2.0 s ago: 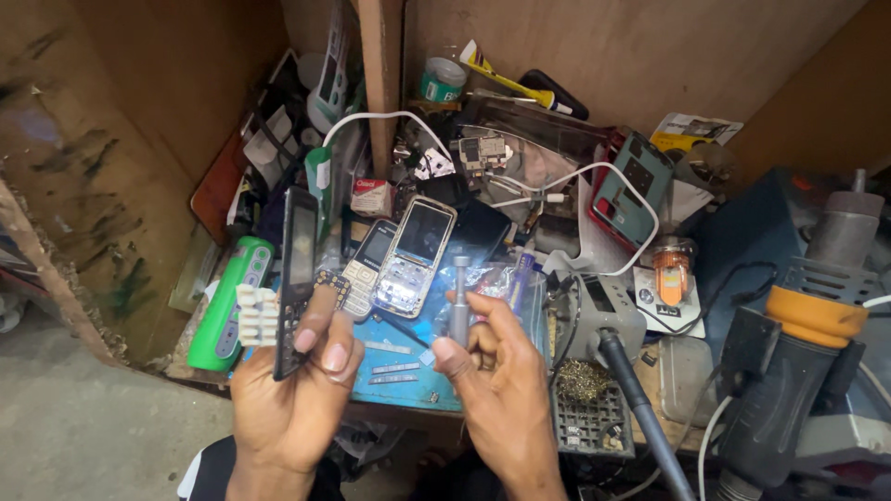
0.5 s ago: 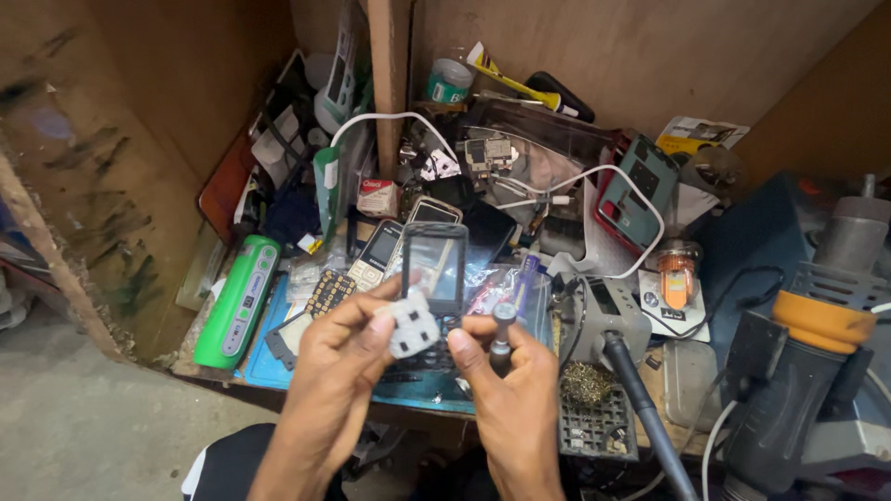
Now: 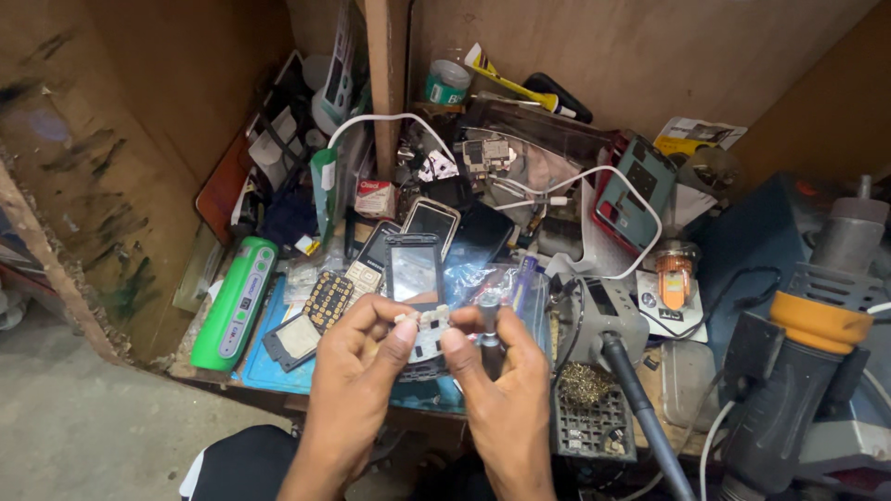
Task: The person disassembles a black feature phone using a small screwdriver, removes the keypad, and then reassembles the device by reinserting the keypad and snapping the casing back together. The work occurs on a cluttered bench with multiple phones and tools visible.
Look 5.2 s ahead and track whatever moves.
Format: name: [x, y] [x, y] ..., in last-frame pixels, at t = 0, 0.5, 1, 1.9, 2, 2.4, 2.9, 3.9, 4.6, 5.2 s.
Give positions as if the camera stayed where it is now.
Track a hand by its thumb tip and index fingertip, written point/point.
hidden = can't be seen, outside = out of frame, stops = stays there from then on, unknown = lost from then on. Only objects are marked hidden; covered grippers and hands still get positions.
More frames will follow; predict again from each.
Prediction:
black phone front casing: [418, 303] [432, 304] [422, 306] [409, 311] [412, 313] [405, 319] [413, 312] [413, 297] [415, 292] [422, 286]
white rubber keypad: [427, 334] [443, 332] [437, 339] [448, 338] [437, 343] [422, 344] [431, 355] [426, 342] [425, 335] [430, 329]
small gray screwdriver: [489, 327] [505, 339] [498, 339] [507, 331] [495, 335] [476, 351] [483, 348] [502, 349] [498, 346] [508, 347]
left hand: [415, 319]/[421, 320] [415, 323]/[425, 292] [400, 308]/[412, 282] [373, 307]/[392, 281] [375, 309]/[395, 280] [395, 319]/[385, 274] [421, 325]/[428, 311] [379, 311]/[409, 302] [396, 324]/[406, 309] [406, 327]/[419, 312]
right hand: [446, 334]/[456, 324] [462, 331]/[469, 326] [456, 337]/[462, 329] [470, 329]/[470, 325] [452, 333]/[457, 324] [433, 341]/[434, 336] [446, 345]/[441, 339] [453, 342]/[459, 331] [451, 337]/[458, 332] [458, 333]/[461, 329]

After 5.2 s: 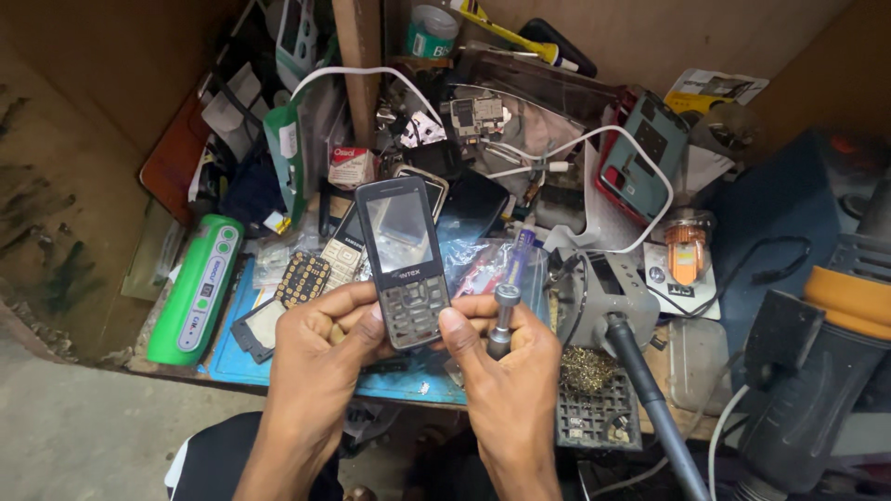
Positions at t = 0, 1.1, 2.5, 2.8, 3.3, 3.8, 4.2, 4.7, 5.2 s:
black phone front casing: [405, 263] [414, 260] [412, 265] [426, 271] [415, 272] [415, 274] [424, 281] [425, 272] [399, 267]
white rubber keypad: [415, 310] [421, 307] [421, 318] [428, 322] [423, 323] [418, 325] [424, 332] [431, 322] [417, 316]
small gray screwdriver: [501, 328] [505, 326] [486, 315] [490, 321] [480, 320] [485, 322] [484, 325] [498, 326] [493, 334]
left hand: [388, 308]/[404, 292] [369, 293]/[406, 293] [390, 309]/[399, 301] [403, 311]/[419, 301] [390, 317]/[402, 316] [398, 308]/[405, 310] [405, 318]/[406, 336] [405, 312]/[407, 302] [396, 296]/[407, 308]

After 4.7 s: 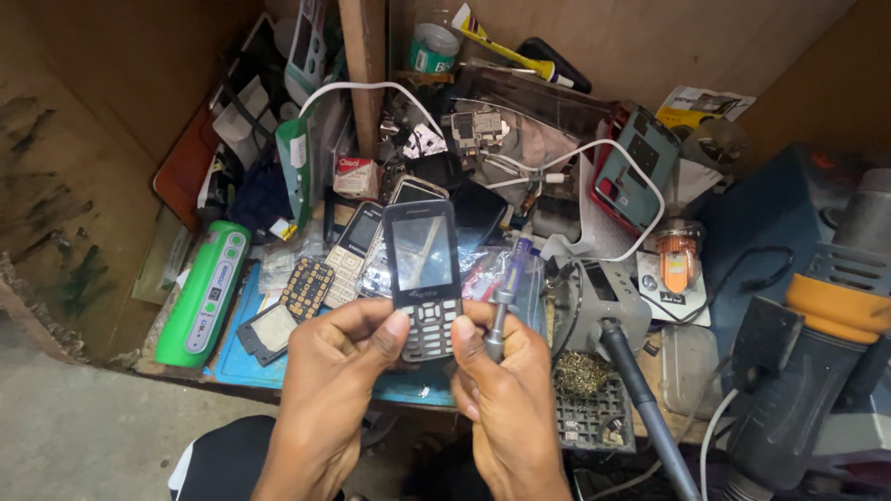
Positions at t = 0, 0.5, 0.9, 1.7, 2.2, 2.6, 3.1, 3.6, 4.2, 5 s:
black phone front casing: [425, 280] [399, 275] [333, 295] [353, 298] [370, 292] [368, 291] [371, 292] [371, 290] [385, 292] [395, 294]
white rubber keypad: [430, 328] [416, 323] [386, 320] [378, 342] [387, 334] [386, 336] [388, 339] [389, 336] [403, 339] [407, 342]
small gray screwdriver: [496, 333] [490, 340] [429, 371] [471, 355] [488, 342] [477, 348] [474, 343] [472, 346] [485, 318] [480, 326]
left hand: [404, 319]/[407, 309] [396, 303]/[407, 315] [304, 299]/[370, 241] [322, 283]/[376, 271] [397, 309]/[387, 257] [398, 312]/[392, 261] [403, 315]/[394, 264] [398, 309]/[392, 263] [409, 315]/[411, 270] [412, 315]/[427, 285]
right hand: [461, 318]/[445, 315] [438, 323]/[441, 312] [377, 364]/[387, 324] [425, 345]/[423, 325] [443, 333]/[447, 312] [428, 339]/[434, 313] [428, 336]/[430, 312] [424, 340]/[429, 317] [446, 316]/[431, 305] [441, 325]/[427, 317]

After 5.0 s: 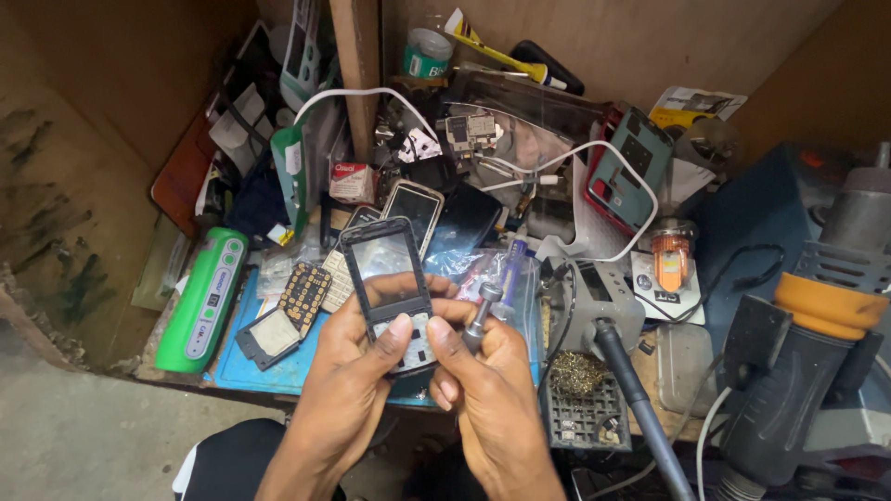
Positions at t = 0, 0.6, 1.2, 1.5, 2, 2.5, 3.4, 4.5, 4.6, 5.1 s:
black phone front casing: [391, 295] [417, 292] [419, 293] [408, 292] [421, 292] [421, 292] [409, 283] [382, 284] [383, 288] [395, 295]
white rubber keypad: [404, 342] [427, 339] [424, 341] [418, 338] [429, 341] [429, 340] [420, 326] [402, 325] [400, 328] [411, 339]
small gray screwdriver: [476, 326] [497, 325] [492, 328] [480, 326] [489, 330] [484, 329] [486, 323] [473, 328] stops
left hand: [407, 316]/[423, 286] [422, 325]/[410, 276] [426, 344]/[412, 270] [415, 339]/[400, 270] [421, 351]/[413, 274] [422, 342]/[413, 271] [416, 347]/[391, 257] [400, 318]/[377, 274] [400, 319]/[379, 279] [413, 328]/[391, 292]
right hand: [437, 325]/[423, 318] [448, 317]/[447, 315] [438, 321]/[440, 319] [434, 327]/[429, 317] [435, 326]/[438, 325] [435, 326]/[439, 327] [441, 323]/[440, 310] [426, 335]/[420, 323] [424, 339]/[419, 330] [431, 327]/[432, 339]

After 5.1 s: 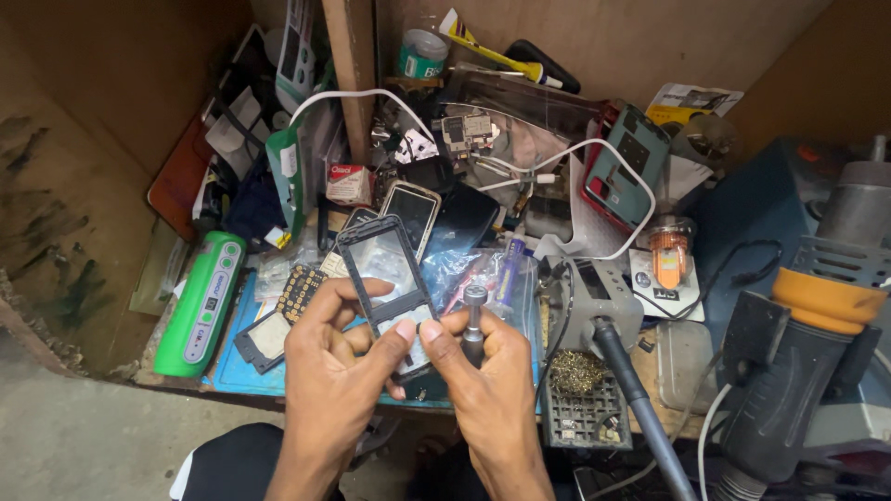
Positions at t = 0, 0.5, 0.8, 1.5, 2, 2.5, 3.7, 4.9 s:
black phone front casing: [391, 296] [400, 304] [408, 302] [395, 282] [395, 281] [380, 292] [310, 264] [412, 291]
white rubber keypad: [408, 341] [414, 350] [420, 348] [409, 323] [408, 321] [398, 334] [337, 298] [423, 337]
small gray screwdriver: [473, 333] [469, 332] [477, 332] [469, 330] [464, 329] [454, 335] [473, 324] [470, 327]
left hand: [410, 329]/[387, 294] [415, 334]/[396, 300] [420, 334]/[404, 293] [411, 356]/[391, 269] [407, 353]/[386, 271] [401, 322]/[375, 292] [294, 285]/[303, 271] [398, 314]/[407, 286]
right hand: [428, 328]/[428, 340] [430, 325]/[428, 334] [435, 321]/[435, 336] [423, 334]/[426, 310] [415, 341]/[425, 309] [406, 352]/[414, 322] [424, 328]/[433, 302] [437, 324]/[449, 319]

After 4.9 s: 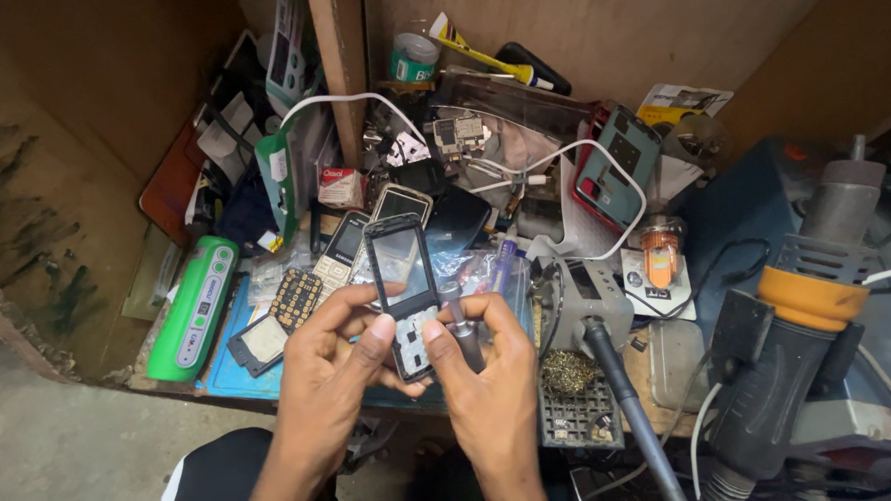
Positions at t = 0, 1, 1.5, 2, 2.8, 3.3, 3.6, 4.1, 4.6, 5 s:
black phone front casing: [405, 296] [398, 275] [441, 283] [423, 290] [414, 290] [403, 289] [397, 292] [398, 300] [386, 301] [393, 305]
white rubber keypad: [416, 342] [428, 325] [433, 316] [422, 339] [419, 337] [410, 337] [406, 340] [408, 347] [399, 348] [402, 352]
small gray screwdriver: [464, 331] [452, 345] [482, 335] [472, 328] [479, 327] [474, 328] [471, 331] [478, 333] [463, 337] [460, 338]
left hand: [390, 320]/[400, 291] [402, 325]/[394, 293] [411, 333]/[403, 298] [403, 330]/[376, 301] [397, 330]/[381, 285] [386, 331]/[369, 296] [380, 333]/[366, 300] [385, 342]/[375, 308] [378, 341]/[355, 329] [378, 343]/[353, 333]
right hand: [430, 329]/[443, 324] [423, 329]/[426, 309] [448, 322]/[446, 321] [440, 331]/[434, 326] [442, 326]/[439, 324] [436, 328]/[433, 322] [432, 330]/[434, 336] [431, 335]/[432, 345] [422, 342]/[420, 345] [424, 340]/[415, 337]

